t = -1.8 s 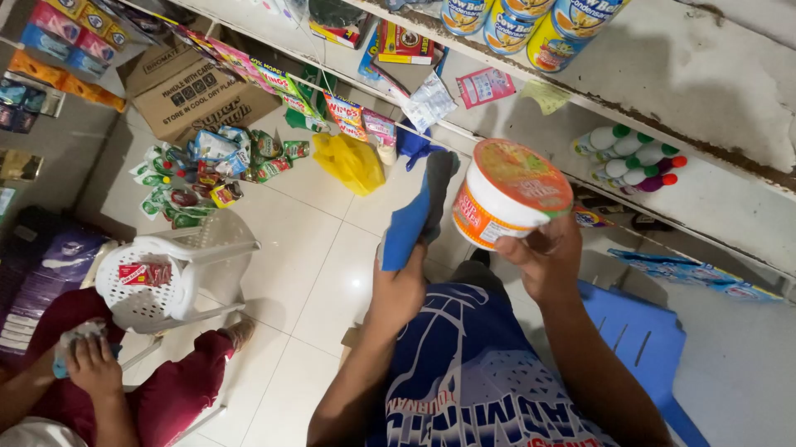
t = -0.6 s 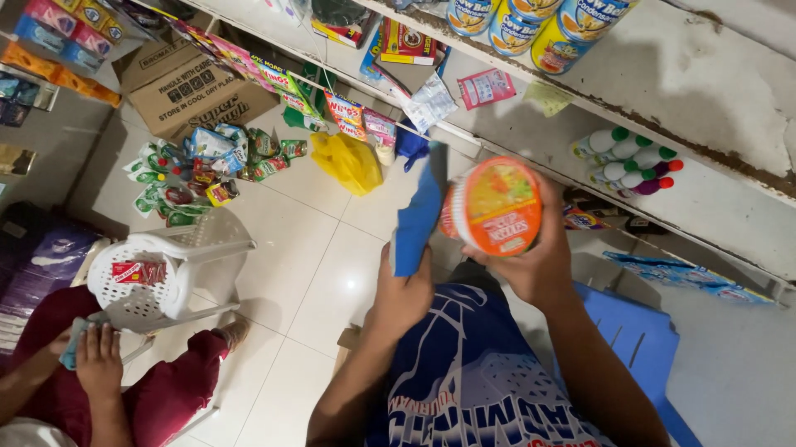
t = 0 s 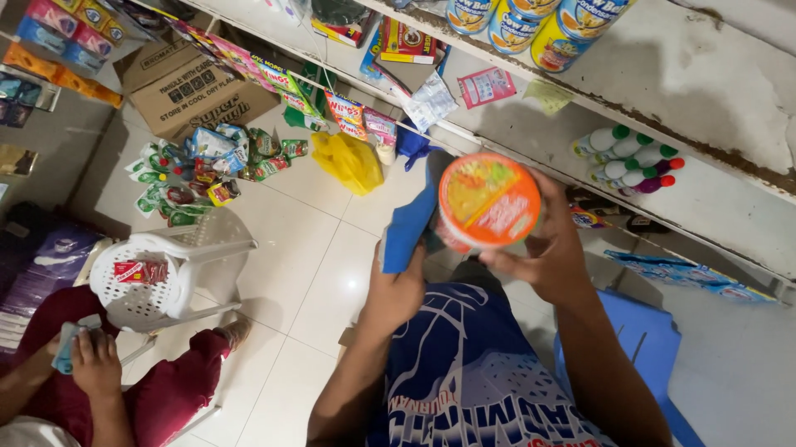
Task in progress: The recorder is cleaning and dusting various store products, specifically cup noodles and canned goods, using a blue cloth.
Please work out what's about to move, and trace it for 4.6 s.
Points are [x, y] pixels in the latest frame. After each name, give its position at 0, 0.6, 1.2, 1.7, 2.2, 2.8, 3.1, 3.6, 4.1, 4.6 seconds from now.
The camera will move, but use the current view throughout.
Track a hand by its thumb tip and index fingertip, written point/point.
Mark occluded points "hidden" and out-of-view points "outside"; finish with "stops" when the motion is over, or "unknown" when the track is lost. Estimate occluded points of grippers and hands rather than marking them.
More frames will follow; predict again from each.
orange-lidded noodle cup: [488, 205] [494, 195] [493, 201] [491, 226] [484, 207] [497, 201] [481, 221] [478, 214] [491, 215] [506, 227]
blue and grey cloth: [412, 217] [415, 214] [414, 222] [418, 245] [414, 229] [419, 228] [408, 232] [405, 232] [421, 225] [439, 227]
left hand: [426, 239]/[430, 197] [431, 242]/[430, 198] [427, 246]/[429, 202] [439, 262]/[446, 219] [432, 250]/[434, 207] [436, 245]/[439, 200] [430, 250]/[431, 207] [426, 250]/[419, 208] [440, 250]/[435, 197] [449, 257]/[452, 207]
right hand: [472, 263]/[517, 167] [464, 251]/[516, 177] [520, 230]/[526, 175] [533, 244]/[534, 192] [527, 225]/[519, 207] [474, 269]/[518, 191] [477, 281]/[497, 207] [524, 231]/[517, 190] [539, 216]/[529, 196] [537, 244]/[534, 208]

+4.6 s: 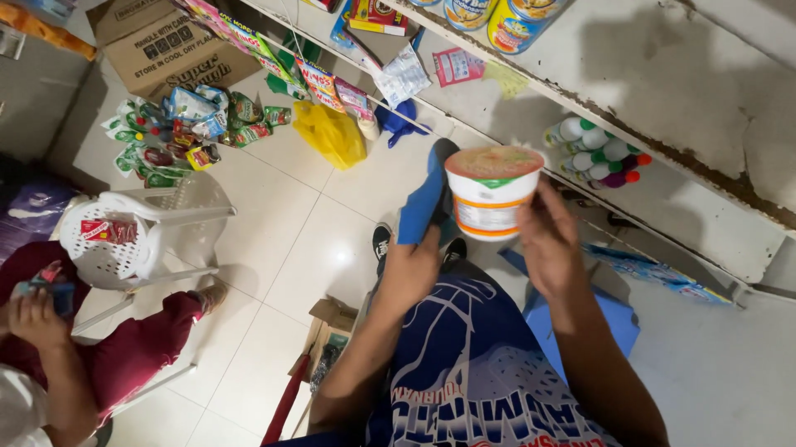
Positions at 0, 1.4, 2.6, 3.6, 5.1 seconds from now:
orange-lidded noodle cup: [493, 192] [625, 124] [622, 71] [662, 108] [662, 108]
blue and grey cloth: [425, 196] [510, 168] [492, 160] [523, 181] [584, 272]
left hand: [435, 227]/[438, 175] [502, 200]/[522, 161] [484, 188]/[496, 155] [537, 211]/[551, 173] [489, 221]/[504, 217]
right hand: [522, 212]/[520, 178] [620, 132]/[693, 122] [639, 67]/[693, 65] [545, 195]/[551, 174] [569, 316]/[562, 300]

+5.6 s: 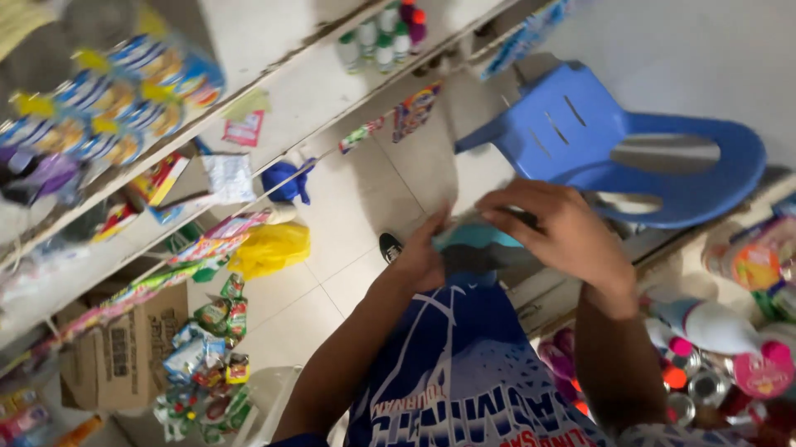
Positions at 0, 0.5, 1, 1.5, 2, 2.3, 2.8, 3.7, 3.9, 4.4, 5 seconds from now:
orange-lidded noodle cup: [746, 263] [746, 263] [746, 263] [746, 263] [746, 263] [736, 429] [703, 417] [448, 181] [336, 233] [275, 300] [265, 326]
blue and grey cloth: [479, 245] [495, 227] [599, 277] [598, 313] [606, 292] [592, 278] [608, 274] [369, 193] [305, 237] [255, 317] [251, 337]
left hand: [442, 205]/[478, 217] [449, 196]/[479, 211] [578, 274]/[572, 260] [601, 318]/[601, 314] [610, 299]/[608, 297] [591, 283]/[590, 280] [607, 278]/[605, 277] [358, 198]/[367, 199] [306, 234]/[316, 222] [257, 333]/[264, 300] [263, 341]/[256, 316]
right hand: [489, 219]/[480, 207] [546, 189]/[548, 179] [652, 316]/[654, 311] [645, 360]/[641, 356] [634, 363]/[640, 385] [625, 334]/[635, 385] [611, 334]/[604, 377] [437, 218]/[490, 138] [347, 276]/[353, 179] [296, 338]/[274, 275] [299, 345]/[289, 291]

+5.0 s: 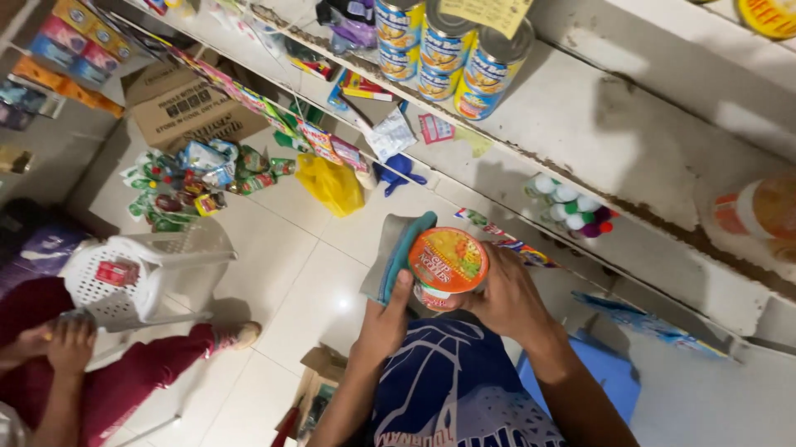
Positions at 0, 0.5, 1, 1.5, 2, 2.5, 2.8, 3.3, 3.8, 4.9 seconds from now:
orange-lidded noodle cup: [446, 267] [468, 242] [502, 233] [490, 212] [486, 225] [493, 221] [493, 230] [479, 215] [480, 212] [497, 197]
blue and grey cloth: [398, 253] [431, 238] [442, 223] [433, 229] [430, 229] [428, 226] [432, 232] [422, 228] stops
left hand: [412, 272]/[417, 240] [445, 260]/[454, 250] [462, 249]/[481, 202] [452, 271]/[468, 225] [439, 273]/[457, 245] [445, 270]/[459, 243] [447, 269]/[465, 250] [439, 266]/[457, 233] [426, 266]/[445, 232] [422, 259]/[442, 230]
right hand: [439, 314]/[463, 254] [465, 291]/[500, 244] [496, 311]/[520, 269] [477, 291]/[520, 226] [459, 321]/[517, 224] [463, 309]/[521, 222] [472, 325]/[523, 229] [457, 320]/[501, 222] [446, 318]/[492, 225] [447, 310]/[498, 223]

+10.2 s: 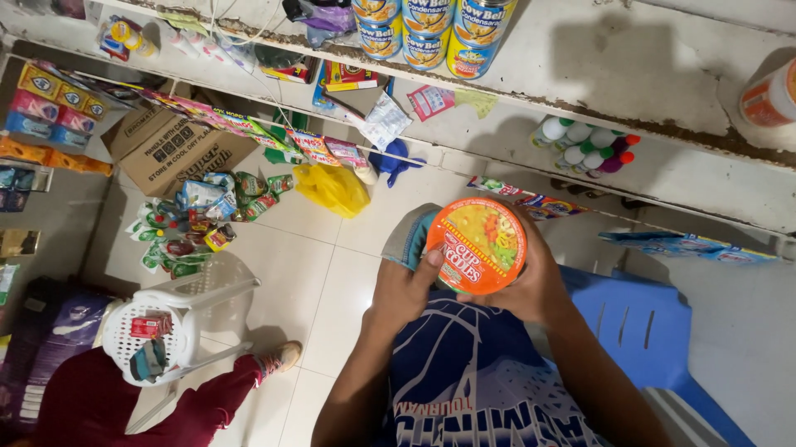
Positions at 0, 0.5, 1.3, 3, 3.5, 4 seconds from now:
orange-lidded noodle cup: [475, 247] [474, 250] [477, 232] [456, 224] [454, 220] [464, 225]
blue and grey cloth: [408, 237] [408, 237] [414, 220] [403, 234] [402, 231] [408, 232]
left hand: [442, 252]/[451, 216] [441, 254]/[450, 227] [443, 252]/[444, 226] [472, 273]/[456, 220] [469, 267]/[450, 213] [475, 275]/[457, 219]
right hand: [457, 301]/[488, 203] [456, 307]/[486, 206] [456, 288]/[501, 181] unknown

